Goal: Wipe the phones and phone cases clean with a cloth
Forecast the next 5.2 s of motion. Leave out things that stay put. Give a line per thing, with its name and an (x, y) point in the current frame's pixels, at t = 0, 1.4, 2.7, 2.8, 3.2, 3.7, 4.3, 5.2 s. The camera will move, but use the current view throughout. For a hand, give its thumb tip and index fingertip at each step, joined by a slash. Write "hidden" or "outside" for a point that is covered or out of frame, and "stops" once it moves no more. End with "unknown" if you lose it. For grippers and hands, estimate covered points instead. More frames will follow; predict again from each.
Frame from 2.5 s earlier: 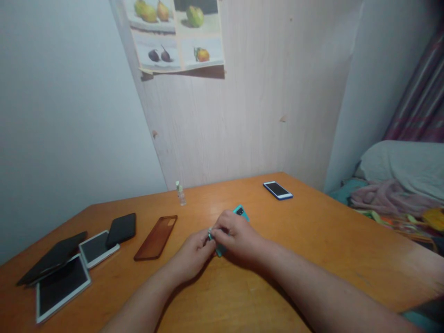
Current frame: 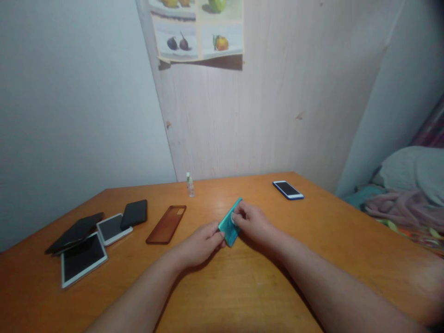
small grayish-white cloth: (234, 218) (233, 237) (238, 215) (237, 216) (243, 212) (236, 213) (216, 226) (227, 222)
left hand: (226, 235)/(226, 243) (224, 228)/(225, 244) (229, 242)/(220, 229) (228, 244)/(218, 230) (224, 244)/(219, 233) (222, 243)/(218, 227) (223, 241)/(213, 211) (223, 243)/(220, 230)
right hand: (232, 219)/(234, 221) (237, 235)/(238, 235) (240, 221)/(241, 225) (240, 222)/(239, 225) (246, 213)/(241, 213) (235, 224)/(233, 216) (221, 233)/(216, 225) (232, 231)/(229, 221)

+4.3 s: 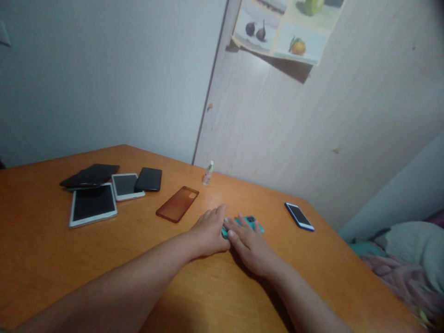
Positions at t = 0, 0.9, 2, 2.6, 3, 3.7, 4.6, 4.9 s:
small grayish-white cloth: (226, 223) (237, 223) (258, 228) (236, 237) (232, 236) (255, 226) (246, 222) (250, 220)
left hand: (229, 240)/(227, 207) (229, 242)/(228, 228) (229, 243)/(228, 230) (231, 241)/(228, 231) (228, 242)/(228, 235) (229, 243)/(229, 230) stops
right hand: (231, 232)/(225, 221) (241, 234)/(237, 222) (255, 241)/(251, 230) (246, 256)/(236, 239) (242, 259)/(229, 243) (255, 241)/(249, 237) (249, 235)/(243, 224) (249, 231)/(245, 221)

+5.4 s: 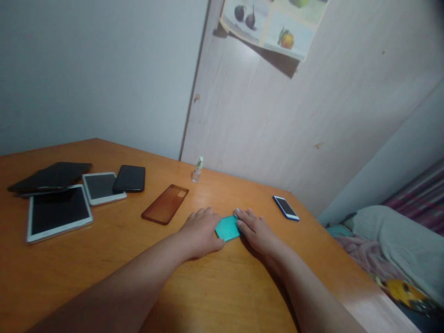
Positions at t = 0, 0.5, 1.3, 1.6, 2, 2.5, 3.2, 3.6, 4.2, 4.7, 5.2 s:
small grayish-white cloth: (237, 214) (219, 219) (227, 221) (230, 222) (244, 218) (248, 216) (242, 215) (242, 213) (245, 217) (248, 222) (247, 221)
left hand: (222, 240)/(221, 228) (222, 238)/(219, 212) (222, 241)/(220, 212) (223, 242)/(221, 228) stops
right hand: (239, 222)/(236, 212) (225, 232)/(219, 218) (230, 235)/(226, 221) (234, 237)/(228, 223) (246, 229)/(240, 219) (245, 227)/(239, 220) (242, 222)/(240, 213) (238, 223)/(239, 211) (241, 227)/(240, 220) (242, 229)/(242, 228) (242, 229)/(242, 223)

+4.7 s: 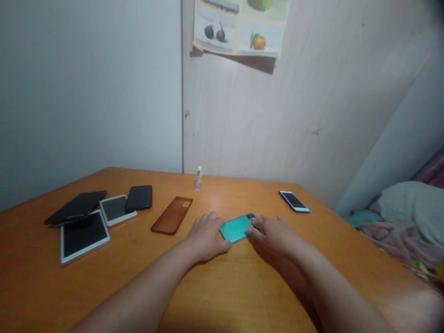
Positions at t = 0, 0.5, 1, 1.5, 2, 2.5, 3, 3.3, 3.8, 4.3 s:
small grayish-white cloth: (253, 222) (252, 220) (250, 218) (251, 217) (250, 217) (249, 215) (248, 212) stops
left hand: (229, 243)/(227, 232) (229, 243)/(227, 232) (229, 243)/(228, 231) (229, 244)/(227, 232) (234, 245)/(225, 227) (225, 242)/(220, 228) (228, 240)/(218, 229) (229, 243)/(221, 225) (225, 236)/(221, 239) (228, 235)/(224, 243)
right hand: (247, 229)/(248, 229) (247, 229)/(248, 223) (247, 228)/(249, 217) (249, 220)/(248, 219) (251, 217)/(248, 218) (251, 211)/(249, 215) (251, 209)/(249, 213) (254, 204)/(251, 210) stops

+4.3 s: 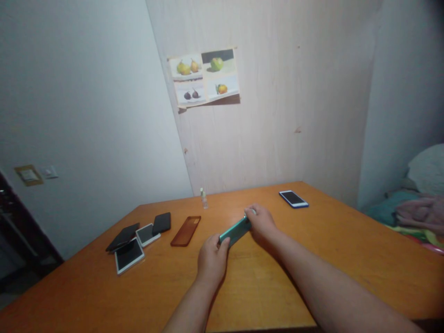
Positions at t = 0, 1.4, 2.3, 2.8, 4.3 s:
teal smartphone: (235, 232) (234, 233) (230, 235) (227, 235) (226, 230)
small grayish-white cloth: (247, 216) (244, 218) (235, 223) (229, 227) (236, 225)
right hand: (246, 209)/(246, 214) (238, 216)/(239, 221) (235, 222)/(235, 224) (230, 229)/(228, 232) (235, 231)/(232, 236)

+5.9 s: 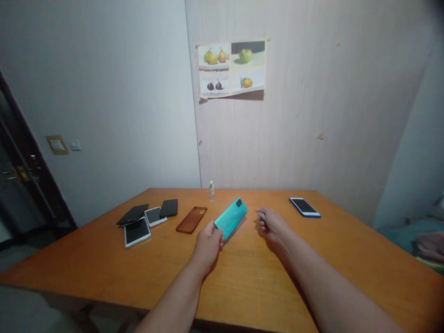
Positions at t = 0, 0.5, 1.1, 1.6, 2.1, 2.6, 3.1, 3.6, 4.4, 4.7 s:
teal smartphone: (230, 219) (234, 227) (250, 244) (256, 247) stops
small grayish-white cloth: (260, 213) (262, 218) (265, 215) (252, 223) (233, 230) (232, 234) (238, 232) (238, 229) (232, 235) (234, 234)
translucent brown phone case: (192, 219) (192, 219) (192, 219) (192, 219) (192, 219) (192, 219) (192, 219) (193, 221) (221, 253) (221, 254)
left hand: (223, 230)/(224, 232) (226, 235)/(230, 238) (245, 251)/(247, 246) (245, 241)/(242, 229) (234, 233)/(234, 234) (226, 230)/(226, 226) (204, 225)/(191, 217) (196, 229)/(182, 220) (218, 274)/(207, 243) (219, 275)/(208, 242)

